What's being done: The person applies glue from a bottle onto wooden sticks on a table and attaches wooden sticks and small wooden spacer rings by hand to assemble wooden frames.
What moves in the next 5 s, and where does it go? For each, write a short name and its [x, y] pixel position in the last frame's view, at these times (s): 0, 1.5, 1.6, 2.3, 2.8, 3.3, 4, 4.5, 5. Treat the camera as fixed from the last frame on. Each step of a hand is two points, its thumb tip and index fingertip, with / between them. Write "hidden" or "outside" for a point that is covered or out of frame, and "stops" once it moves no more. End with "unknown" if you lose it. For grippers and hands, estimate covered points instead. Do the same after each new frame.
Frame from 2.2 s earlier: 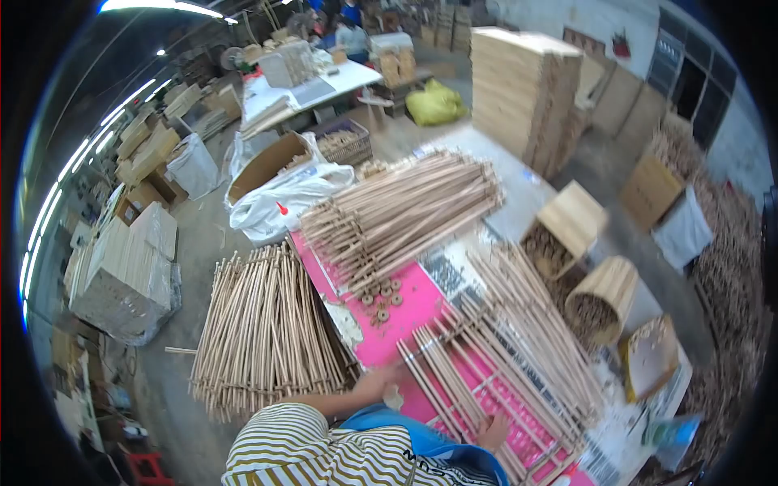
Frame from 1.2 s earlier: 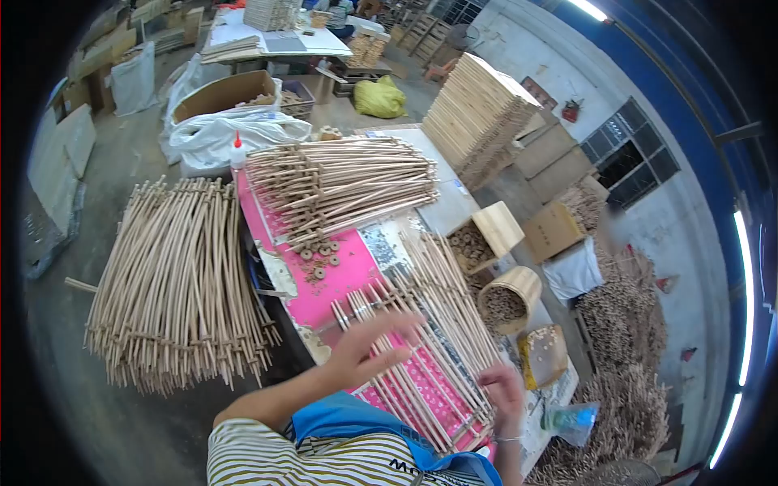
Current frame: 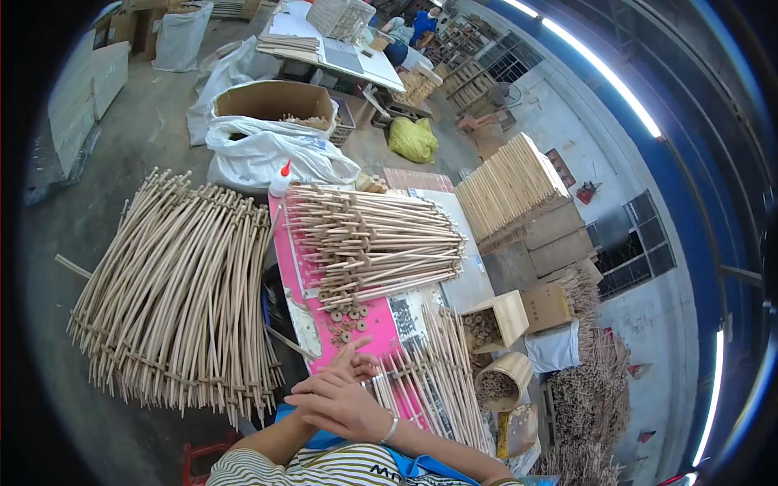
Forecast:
left hand: [352, 347]/[365, 340] outside outside outside outside outside outside outside outside
right hand: [313, 418]/[294, 393] [422, 472]/[412, 479] unknown

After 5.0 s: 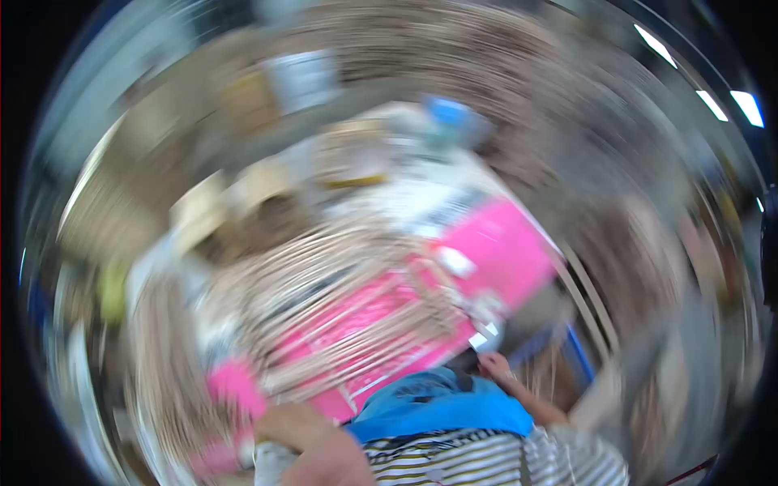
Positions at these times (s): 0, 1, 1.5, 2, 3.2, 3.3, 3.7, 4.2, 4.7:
wooden spacer ring: hidden hidden hidden [238, 405] [247, 399] [248, 400] [252, 397] [259, 389] [264, 385]
left hand: [256, 461]/[278, 477] [310, 428]/[311, 421] [251, 414]/[243, 409] [239, 404]/[227, 398] [232, 400]/[240, 397] [233, 401]/[242, 398] [238, 395]/[245, 393] [247, 386]/[253, 386] [254, 382]/[259, 380]
right hand: [477, 358]/[478, 367] [354, 372]/[352, 371] [366, 357]/[364, 352] [352, 339]/[348, 334] [345, 339]/[343, 336] [344, 339]/[342, 336] [342, 339]/[341, 336] [330, 340]/[333, 335] [333, 340]/[337, 337]

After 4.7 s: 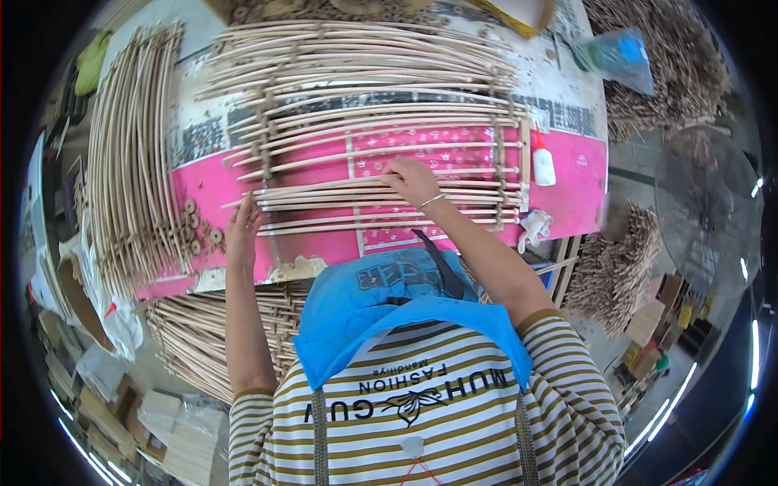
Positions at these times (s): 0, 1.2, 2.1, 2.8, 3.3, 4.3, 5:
wooden stick with ball tip: [383, 182] [380, 173] [379, 169] [372, 150] [379, 149] stops
wooden spacer ring: [253, 198] [263, 193] [266, 187] [267, 173] stops
wooden spacer ring: hidden [213, 235] [213, 235] [212, 237] [212, 238] [227, 215] [244, 201]
left hand: [245, 200]/[251, 196] [265, 203]/[259, 188] [268, 195]/[259, 176] [224, 229]/[211, 222] [223, 239]/[211, 230] [224, 209]/[234, 208] [244, 199]/[249, 197]
right hand: [382, 181]/[388, 177] [389, 174]/[390, 169] [392, 172]/[392, 166] [403, 147]/[403, 142] [396, 191]/[396, 182] [390, 186]/[390, 181] [377, 179]/[382, 175]

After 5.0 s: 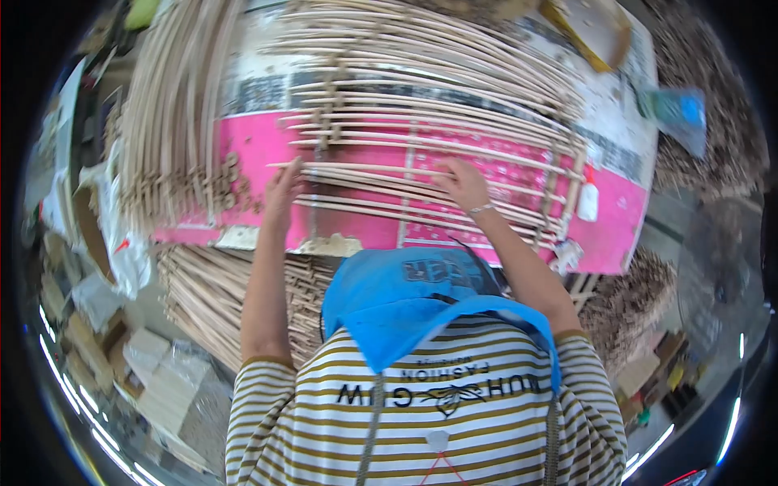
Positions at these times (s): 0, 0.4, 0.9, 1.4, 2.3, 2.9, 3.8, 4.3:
wooden stick with ball tip: [423, 171] [431, 168] [427, 169] [423, 166] [439, 167] [432, 166] [446, 171] [446, 172]
wooden spacer ring: [297, 166] [308, 163] [309, 167] [317, 163] stops
left hand: [295, 164]/[299, 162] [302, 162]/[307, 162] [311, 174]/[305, 154] [322, 170]/[318, 154] [325, 167]/[326, 151] [323, 171]/[320, 151] stops

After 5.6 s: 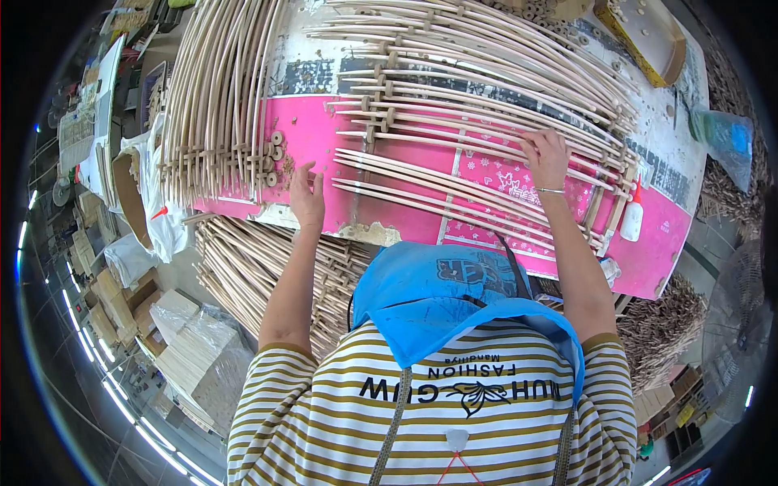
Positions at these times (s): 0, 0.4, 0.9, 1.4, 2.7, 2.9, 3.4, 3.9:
wooden stick with ball tip: [480, 148] [500, 161] stops
left hand: [320, 174]/[313, 164] [306, 176]/[296, 165] [285, 184]/[271, 175] [312, 83]/[302, 67] [662, 134]/[666, 121] [678, 155]/[683, 143] [673, 135]/[676, 124] outside
right hand: [523, 142]/[527, 137] [498, 193]/[502, 184] [499, 187]/[502, 186] [511, 185]/[512, 180] [538, 168]/[537, 164] [546, 204]/[545, 200] stops

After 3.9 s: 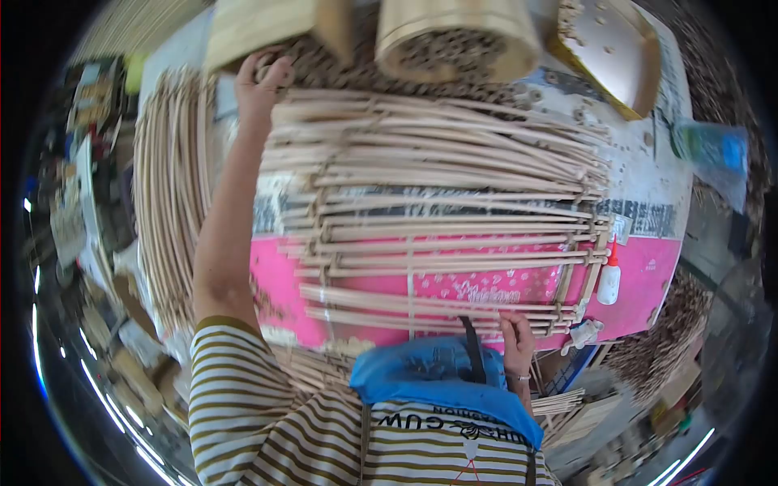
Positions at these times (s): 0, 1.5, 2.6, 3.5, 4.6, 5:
wooden stick with ball tip: [440, 305] [454, 235] [454, 232] [445, 237] [449, 222] [447, 224]
handful of wooden spacer rings: [272, 69] [278, 311] stops
wooden spacer ring: hidden hidden [286, 311] [283, 331] [310, 300] [321, 291]
left hand: [285, 62]/[276, 50] [284, 313]/[279, 308] [300, 314]/[291, 312] [275, 332]/[282, 324] [313, 308]/[297, 301] [325, 298]/[318, 286]
right hand: [505, 323]/[503, 318] [451, 303]/[454, 297] [444, 321]/[445, 311] [430, 337]/[434, 330] [449, 292]/[453, 285] [445, 289]/[449, 283]

